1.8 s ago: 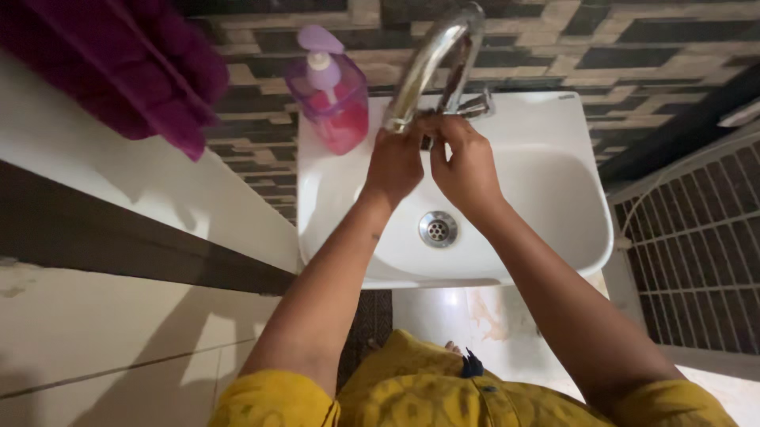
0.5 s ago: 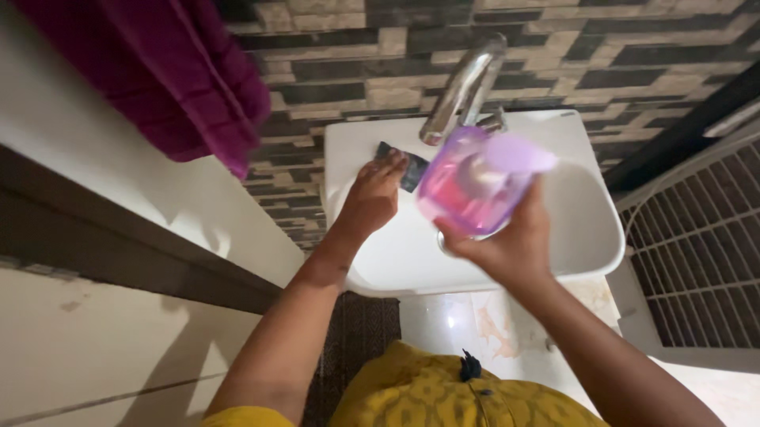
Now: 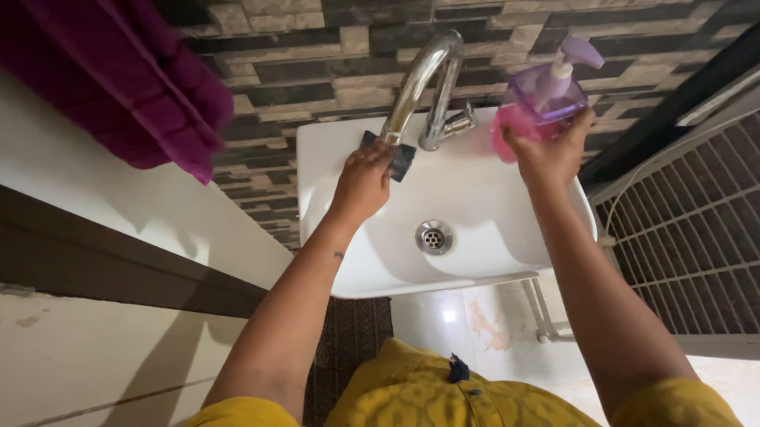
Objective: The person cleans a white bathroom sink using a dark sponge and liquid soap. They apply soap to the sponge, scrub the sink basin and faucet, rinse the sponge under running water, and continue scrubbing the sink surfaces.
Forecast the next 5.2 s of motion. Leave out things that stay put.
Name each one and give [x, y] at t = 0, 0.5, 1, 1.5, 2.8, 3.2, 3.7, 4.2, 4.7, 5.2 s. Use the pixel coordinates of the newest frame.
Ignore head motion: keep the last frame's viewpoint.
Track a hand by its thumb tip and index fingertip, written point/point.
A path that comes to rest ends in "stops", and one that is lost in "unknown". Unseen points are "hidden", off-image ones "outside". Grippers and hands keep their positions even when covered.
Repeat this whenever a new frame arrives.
purple pump bottle of pink soap: [540, 107] [540, 99] [534, 92] stops
dark scrub sponge: [389, 155] [394, 154] [381, 135] [402, 140] [363, 131] [319, 156] [309, 148] [367, 135] [321, 163] [316, 180]
left hand: [387, 172]/[392, 150] [386, 167]/[397, 148] [344, 153]/[346, 129] [313, 158]/[292, 141] [301, 171]/[283, 138] [305, 165]/[276, 146] [301, 166]/[271, 143] [299, 182]/[274, 150] [297, 178]/[265, 146] [284, 166]/[291, 157]
right hand: [504, 128]/[571, 98] [499, 120]/[589, 101] [380, 162]/[381, 145] [357, 153]/[394, 126] [348, 146]/[348, 120] [334, 171]/[302, 159] [306, 167]/[289, 154] [370, 144]/[347, 138] [343, 185]/[308, 172] [328, 203]/[302, 198]

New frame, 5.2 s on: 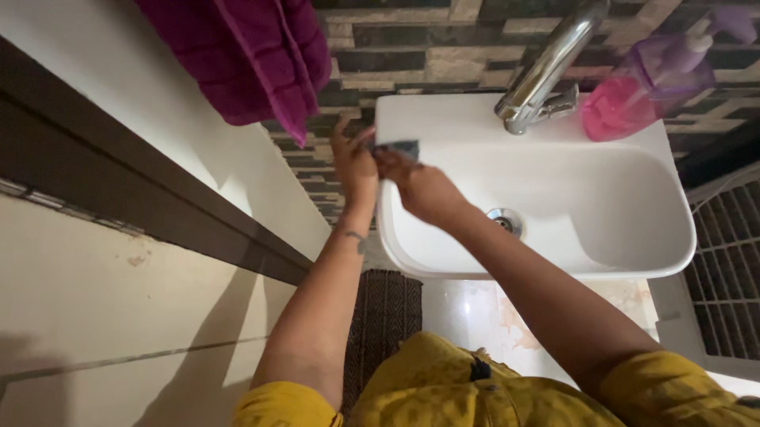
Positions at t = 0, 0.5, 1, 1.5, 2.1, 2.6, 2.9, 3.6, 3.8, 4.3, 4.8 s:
dark scrub sponge: [397, 153] [386, 155] [382, 134] [364, 117] [375, 145] [367, 110] [365, 154] [395, 121] [441, 137] [421, 139] [475, 120]
left hand: [361, 134]/[371, 126] [362, 146]/[368, 135] [383, 152]/[376, 140] [373, 125]/[369, 113] [391, 159]/[373, 126] [386, 112]/[376, 102] [387, 162]/[370, 143] [436, 149]/[412, 114] [468, 163]/[468, 134] [385, 150]/[392, 125] [394, 142]/[382, 114]
right hand: [406, 178]/[379, 169] [401, 185]/[370, 179] [409, 165]/[412, 124] [433, 151]/[416, 124] [425, 154]/[410, 124] [428, 158]/[411, 125] [418, 169]/[408, 132] [443, 193]/[449, 142] [474, 175]/[497, 127] [427, 188]/[427, 147] [472, 155]/[479, 118]

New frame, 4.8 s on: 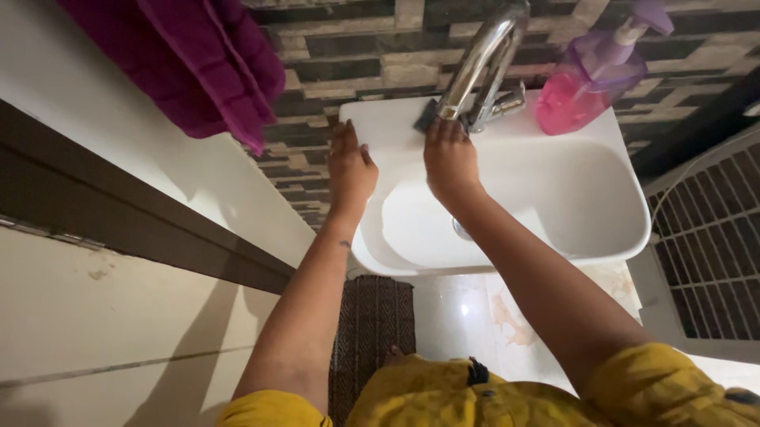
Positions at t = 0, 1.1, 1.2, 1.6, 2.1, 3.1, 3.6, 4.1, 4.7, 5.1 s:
dark scrub sponge: [437, 119] [444, 162] [441, 167] [441, 166] [446, 190] [425, 204] [435, 182] [441, 186] [448, 190] [453, 174]
left hand: [362, 147]/[348, 120] [428, 158]/[448, 158] [423, 160]/[447, 161] [433, 164]/[442, 158] [439, 187]/[443, 185] [443, 191]/[432, 199] [451, 177]/[448, 181] [434, 166]/[431, 179] [455, 187]/[470, 180] [461, 159]/[462, 165]
right hand: [438, 152]/[441, 116] [520, 86]/[519, 69] [522, 88]/[518, 75] [530, 106]/[525, 86] [505, 136]/[510, 118] [427, 160]/[414, 168] [436, 149]/[424, 156] [395, 156]/[410, 171] [519, 111]/[508, 105] [531, 104]/[537, 90]

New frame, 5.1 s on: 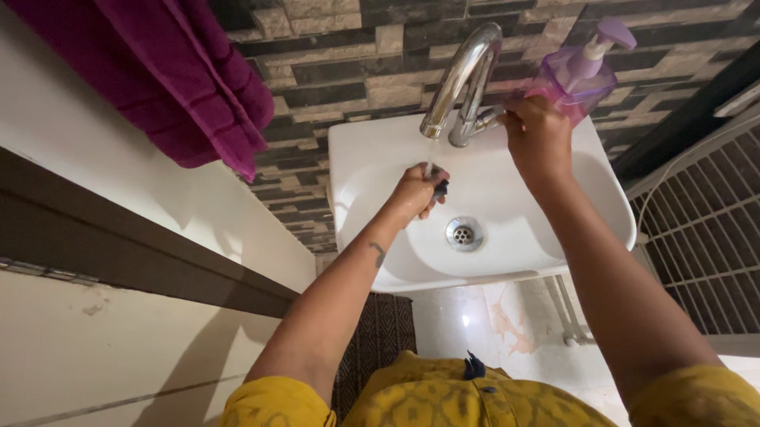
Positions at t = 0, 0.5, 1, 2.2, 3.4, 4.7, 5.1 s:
dark scrub sponge: [438, 187] [437, 208] [469, 195] [505, 197] [599, 85] [603, 69] [606, 71]
left hand: [445, 173]/[446, 179] [455, 168]/[438, 208] [471, 169]/[462, 180] [476, 181]/[464, 196] [563, 60]/[600, 20] [560, 62]/[599, 25] [565, 62]/[599, 27]
right hand: [503, 116]/[507, 104] [484, 119]/[486, 95] [469, 181]/[455, 186] [494, 154]/[508, 180] [624, 74]/[605, 69] [630, 58]/[620, 56] [630, 61]/[621, 57]

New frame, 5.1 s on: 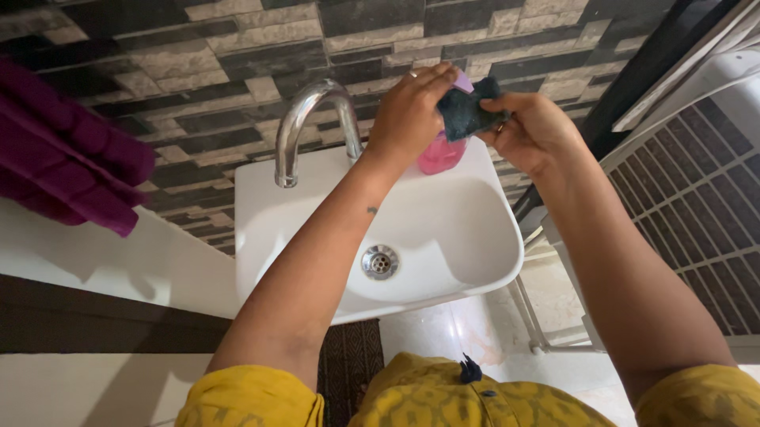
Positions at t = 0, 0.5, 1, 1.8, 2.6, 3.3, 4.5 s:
dark scrub sponge: [470, 109] [473, 106] [481, 121] [391, 238] [265, 199] [244, 192] [243, 202]
left hand: [433, 103]/[454, 70] [436, 100]/[454, 70] [440, 96]/[463, 70] [337, 208]/[349, 190] [238, 249]/[239, 236] [243, 248]/[228, 223] [236, 235]/[213, 208]
right hand: [488, 100]/[481, 95] [495, 99]/[490, 97] [500, 119]/[494, 105] [401, 229]/[398, 217] [274, 201]/[264, 193] [256, 204]/[232, 194] [257, 223]/[235, 213]

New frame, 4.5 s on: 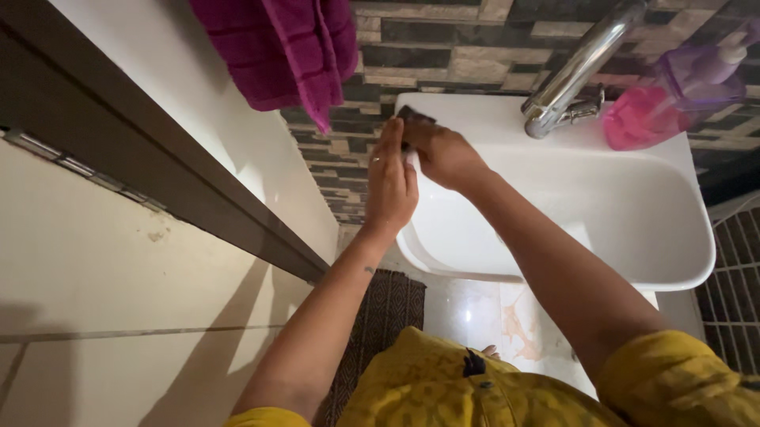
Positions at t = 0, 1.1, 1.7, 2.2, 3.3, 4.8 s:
dark scrub sponge: [414, 123] [407, 133] [501, 119] [426, 119] [433, 115] [402, 146]
left hand: [407, 156]/[395, 121] [412, 157]/[411, 130] [488, 148]/[512, 126] [421, 141]/[436, 116] [428, 137]/[445, 112] [418, 168]/[396, 133]
right hand: [419, 150]/[402, 133] [445, 156]/[448, 131] [507, 158]/[510, 156] [505, 171]/[512, 155] [509, 185]/[512, 175] [484, 170]/[499, 170]

